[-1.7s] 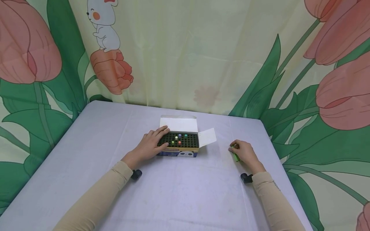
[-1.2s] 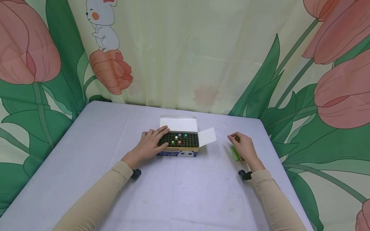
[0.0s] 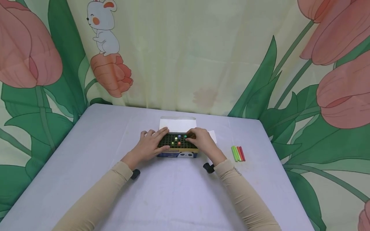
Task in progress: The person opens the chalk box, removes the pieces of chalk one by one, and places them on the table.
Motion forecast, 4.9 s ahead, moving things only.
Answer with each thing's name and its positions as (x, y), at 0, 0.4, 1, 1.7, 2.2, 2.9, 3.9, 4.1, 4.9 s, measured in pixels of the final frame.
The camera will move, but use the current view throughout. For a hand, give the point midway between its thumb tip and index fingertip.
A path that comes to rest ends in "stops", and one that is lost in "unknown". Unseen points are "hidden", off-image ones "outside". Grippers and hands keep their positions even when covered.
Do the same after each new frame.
teal chalk: (185, 137) (186, 137) (186, 136) (186, 134) (188, 133) (190, 134) (195, 135) (198, 135) (211, 140)
right hand: (187, 139) (187, 139) (187, 136) (188, 132) (190, 129) (193, 128) (200, 127) (202, 127) (214, 131)

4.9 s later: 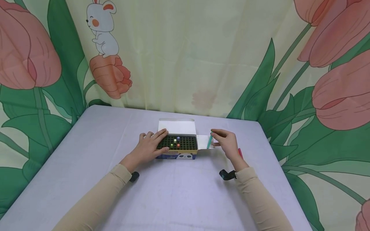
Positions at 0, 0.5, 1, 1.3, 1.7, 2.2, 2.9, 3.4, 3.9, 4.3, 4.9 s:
teal chalk: (210, 141) (219, 147) (225, 154) (228, 155) (231, 156) stops
right hand: (213, 132) (220, 138) (225, 144) (228, 146) (230, 146) (229, 149) (230, 150) (232, 148) (226, 130) (211, 123) (187, 135)

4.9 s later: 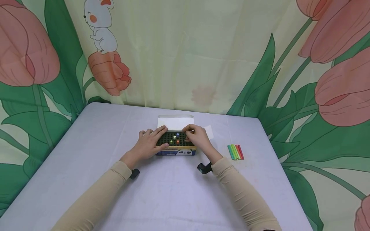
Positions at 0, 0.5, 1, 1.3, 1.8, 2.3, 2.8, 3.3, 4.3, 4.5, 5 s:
orange chalk: (177, 142) (178, 142) (178, 142) (178, 142) (178, 141) (179, 140) (179, 139) (185, 136) (208, 133) (212, 133) (221, 139)
right hand: (186, 132) (180, 141) (178, 143) (178, 143) (178, 141) (180, 138) (180, 135) (187, 127) (210, 125) (215, 125) (223, 131)

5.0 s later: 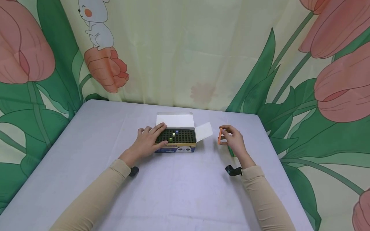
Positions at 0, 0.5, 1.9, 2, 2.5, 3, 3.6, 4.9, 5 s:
orange chalk: (220, 136) (225, 146) (228, 150) stops
right hand: (223, 128) (226, 137) (227, 136) (226, 134) (216, 121) (203, 113) (190, 117) (179, 132) (179, 133)

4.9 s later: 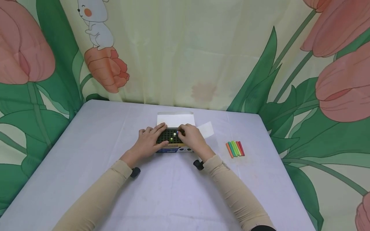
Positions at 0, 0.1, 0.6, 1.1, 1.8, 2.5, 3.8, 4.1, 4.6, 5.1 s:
blue chalk: (177, 132) (177, 131) (178, 131) (178, 130) (179, 129) (180, 128) (200, 126) (209, 128) (224, 137) (228, 147)
right hand: (179, 132) (179, 133) (179, 131) (179, 129) (181, 125) (184, 123) (204, 118) (212, 120) (228, 129) (230, 140)

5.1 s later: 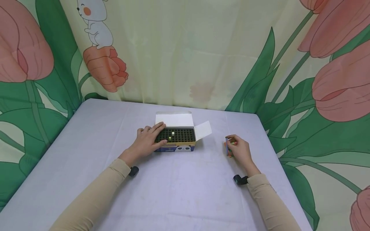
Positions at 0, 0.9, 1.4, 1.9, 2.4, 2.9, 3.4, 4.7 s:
right hand: (229, 140) (228, 142) (227, 145) (226, 145) (227, 142) (225, 128) (214, 118) (180, 131)

